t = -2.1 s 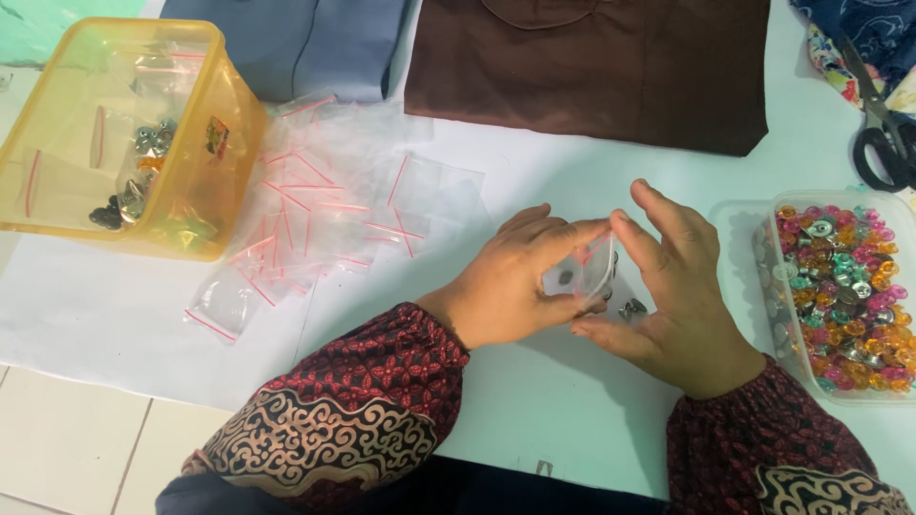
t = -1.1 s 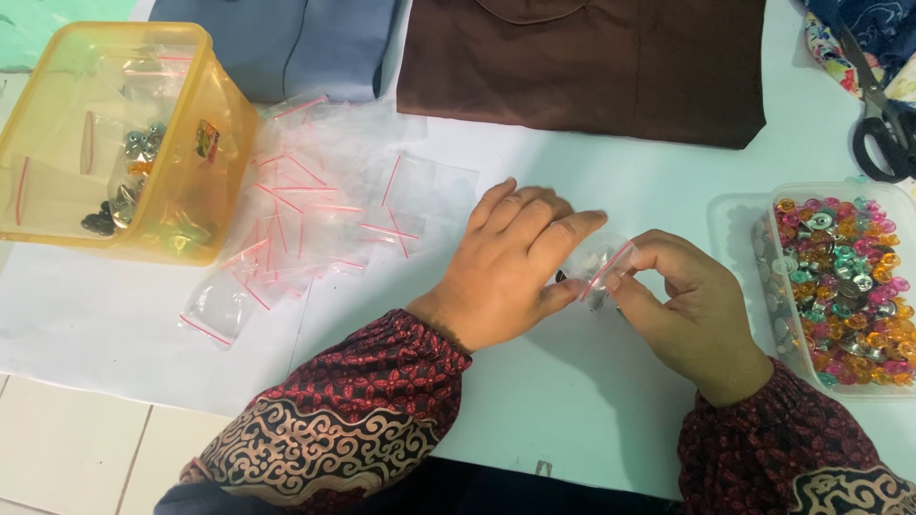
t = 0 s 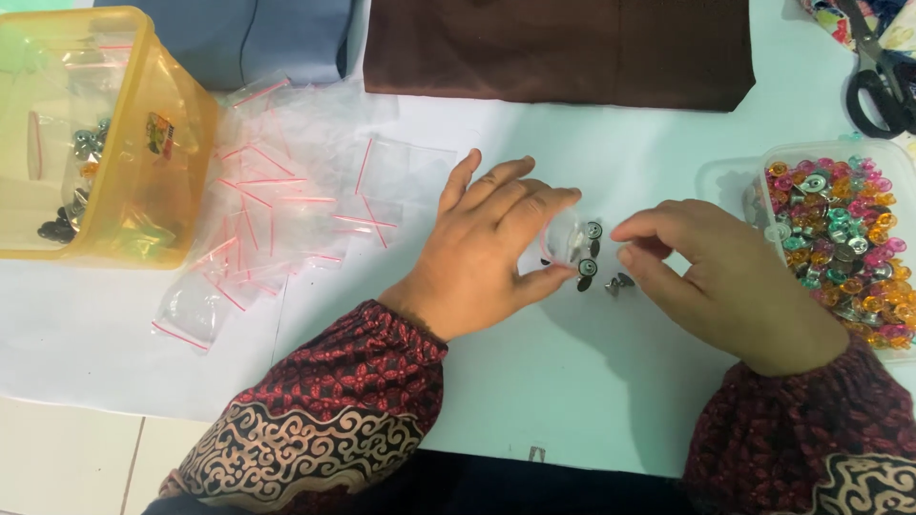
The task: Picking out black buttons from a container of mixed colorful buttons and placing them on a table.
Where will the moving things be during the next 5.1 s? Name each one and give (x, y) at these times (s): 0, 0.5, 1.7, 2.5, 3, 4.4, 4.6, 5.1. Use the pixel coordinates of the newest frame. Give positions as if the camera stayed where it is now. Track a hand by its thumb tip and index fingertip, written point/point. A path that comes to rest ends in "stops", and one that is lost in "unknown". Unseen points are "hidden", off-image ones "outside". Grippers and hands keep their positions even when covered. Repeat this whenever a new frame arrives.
small clear zip bag with red seal: (564, 237) (548, 230) (510, 187) (529, 232) (540, 238) (523, 220) (527, 223) (562, 262)
left hand: (572, 268)/(571, 201) (565, 265)/(556, 190) (534, 232)/(516, 151) (553, 266)/(553, 191) (556, 277)/(559, 202) (547, 258)/(544, 178) (547, 265)/(549, 184) (572, 301)/(586, 223)
right hand: (627, 261)/(614, 248) (610, 296)/(604, 297) (596, 252)/(571, 224) (620, 247)/(589, 245) (626, 232)/(608, 225) (596, 291)/(591, 297) (594, 282)/(588, 285) (611, 256)/(599, 239)

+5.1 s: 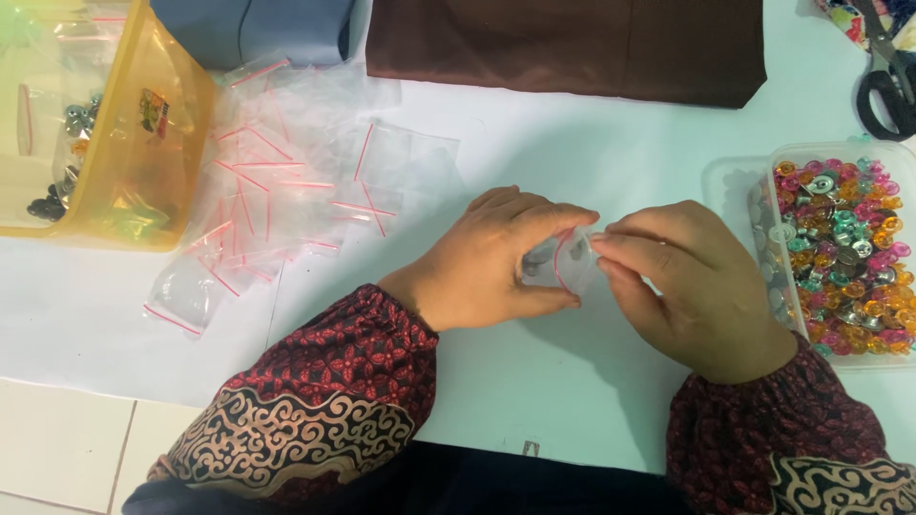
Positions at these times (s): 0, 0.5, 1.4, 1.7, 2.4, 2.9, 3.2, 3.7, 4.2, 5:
small clear zip bag with red seal: (563, 259) (520, 204) (500, 165) (486, 160) (489, 176) (513, 204) (481, 187) (490, 150) (520, 131) (513, 147)
dark round metal button: (548, 251) (548, 251) (548, 251) (527, 241) hidden hidden hidden hidden hidden hidden
left hand: (571, 299)/(589, 220) (547, 248)/(546, 160) (531, 215)/(514, 125) (513, 200)/(497, 120) (511, 221)/(501, 151) (524, 250)/(523, 169) (506, 216)/(493, 146) (492, 185)/(464, 122) (508, 193)/(508, 158) (502, 191)/(505, 160)
right hand: (613, 255)/(602, 237) (597, 259)/(559, 254) (608, 239)/(599, 221) (561, 261)/(518, 255) (566, 264)/(551, 269) (520, 197)/(512, 196) (494, 194)/(497, 163) (501, 178)/(507, 187) (513, 198)/(530, 159) (520, 189)/(531, 148)

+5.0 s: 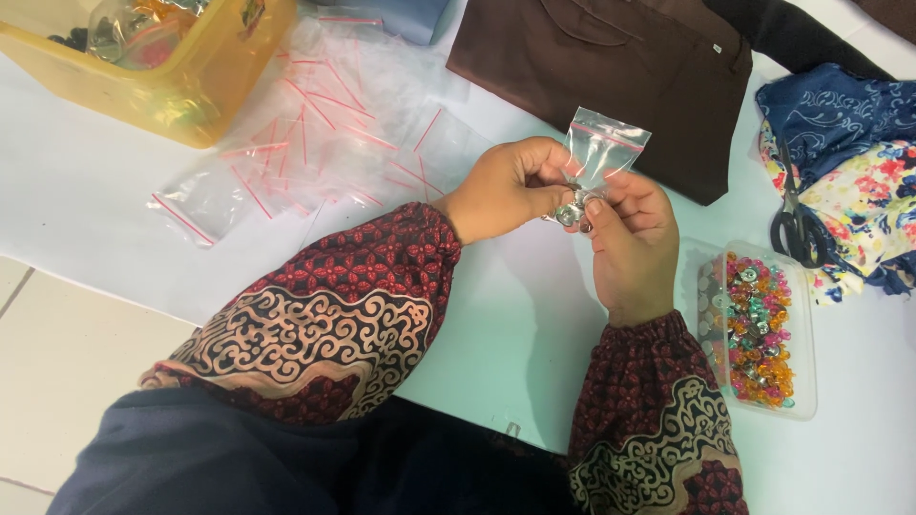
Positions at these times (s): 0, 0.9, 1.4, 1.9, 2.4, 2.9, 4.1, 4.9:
small clear zip bag with red seal: (595, 169) (613, 183) (603, 182) (605, 178) (611, 183) (610, 185) (568, 233) (584, 221)
left hand: (573, 201)/(585, 176) (585, 228)/(604, 181) (573, 209)/(587, 179) (577, 202)/(588, 177) (578, 221)/(600, 182) (573, 219)/(594, 183) (551, 220)/(555, 217) (579, 201)/(584, 206)
right hand: (590, 204)/(607, 175) (601, 224)/(621, 190) (597, 227)/(618, 200) (594, 234)/(617, 194) (595, 234)/(616, 201) (599, 230)/(621, 199) (588, 240)/(589, 237) (632, 215)/(626, 213)

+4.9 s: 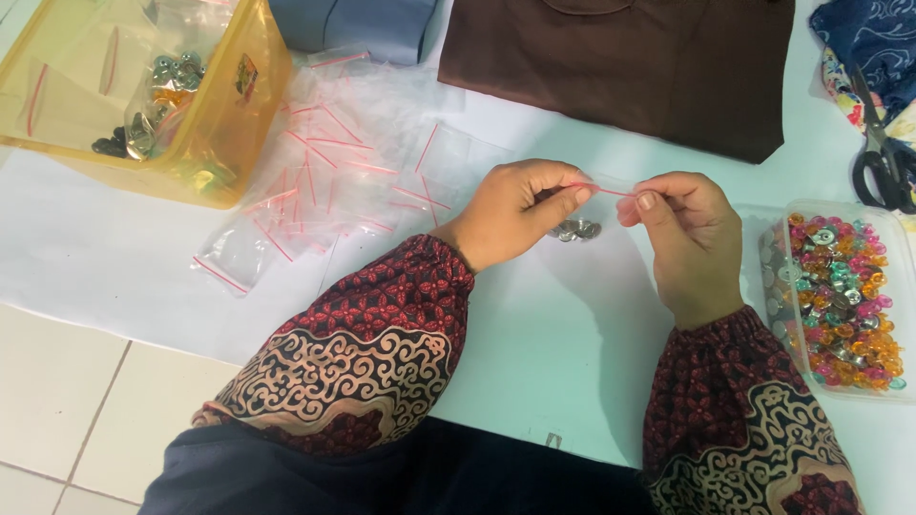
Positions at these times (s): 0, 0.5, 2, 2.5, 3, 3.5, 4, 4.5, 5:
small clear zip bag with red seal: (590, 209) (588, 217) (557, 242) (562, 226) (528, 234) (534, 248) (520, 251) (513, 246) (507, 251)
left hand: (580, 190)/(587, 193) (577, 187)/(586, 200) (532, 269)/(542, 254) (550, 245)/(542, 233) (527, 261)/(522, 238) (508, 255)/(506, 258) (486, 263)/(502, 253) (479, 262)/(484, 256) (465, 280)/(477, 269)
right hand: (643, 193)/(639, 192) (643, 192)/(635, 202) (568, 286)/(580, 254) (564, 259)/(569, 244) (561, 272)/(560, 245) (546, 303)/(547, 261) (539, 316)/(530, 244) (514, 328)/(521, 230) (526, 319)/(517, 233)

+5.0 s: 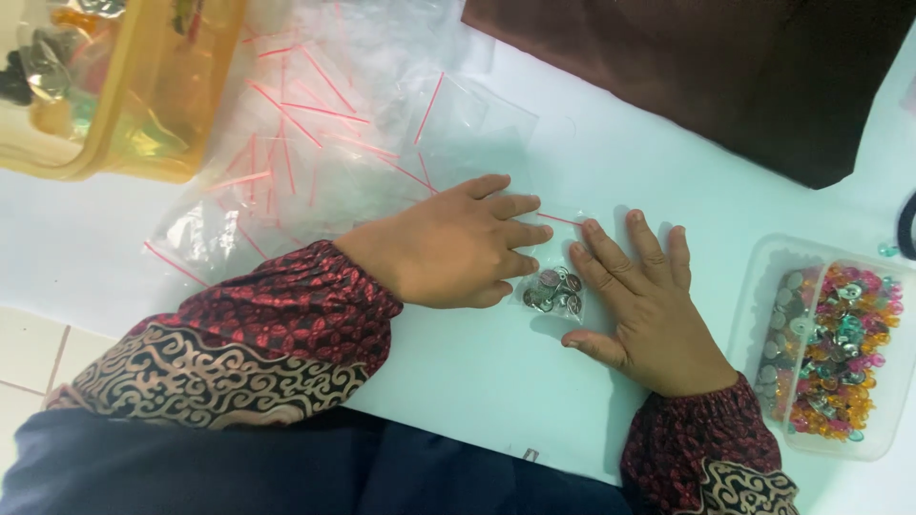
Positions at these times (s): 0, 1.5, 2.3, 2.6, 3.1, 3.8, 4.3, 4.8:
small clear zip bag with red seal: (557, 263) (506, 445) (326, 468) outside hidden hidden hidden hidden
left hand: (505, 289)/(518, 275) (464, 487)/(465, 460) (267, 487)/(289, 477) outside (253, 448)/(269, 425) (523, 426)/(567, 369) (772, 394)/(817, 319) (791, 395)/(847, 318)
right hand: (565, 341)/(573, 248) (533, 401)/(542, 374) (384, 431)/(370, 433) outside (444, 244)/(450, 232) (587, 347)/(584, 341) outside outside

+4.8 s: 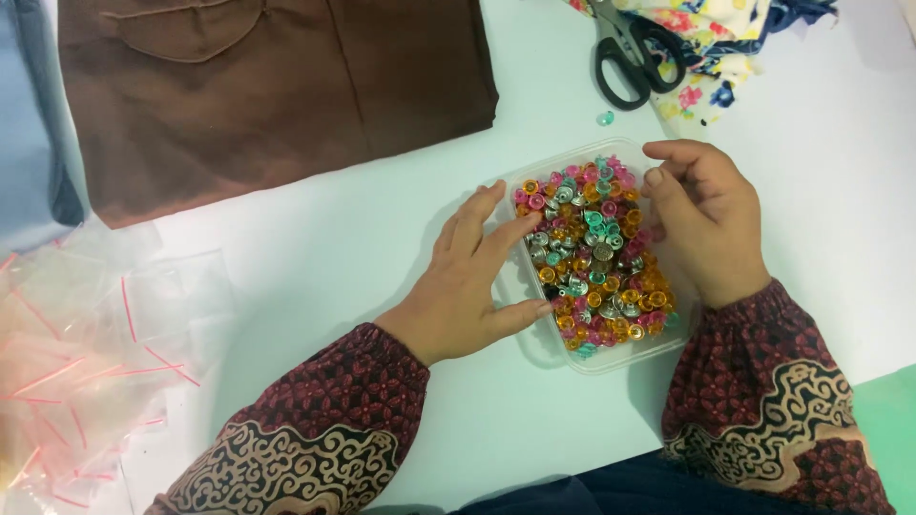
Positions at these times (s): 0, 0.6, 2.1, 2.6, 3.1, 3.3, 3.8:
right hand: (654, 169)/(648, 150) (624, 357)/(587, 354) (596, 343)/(580, 250) (594, 267)/(586, 191) (633, 353)/(584, 241) (618, 319)/(574, 210) (645, 313)/(622, 201)

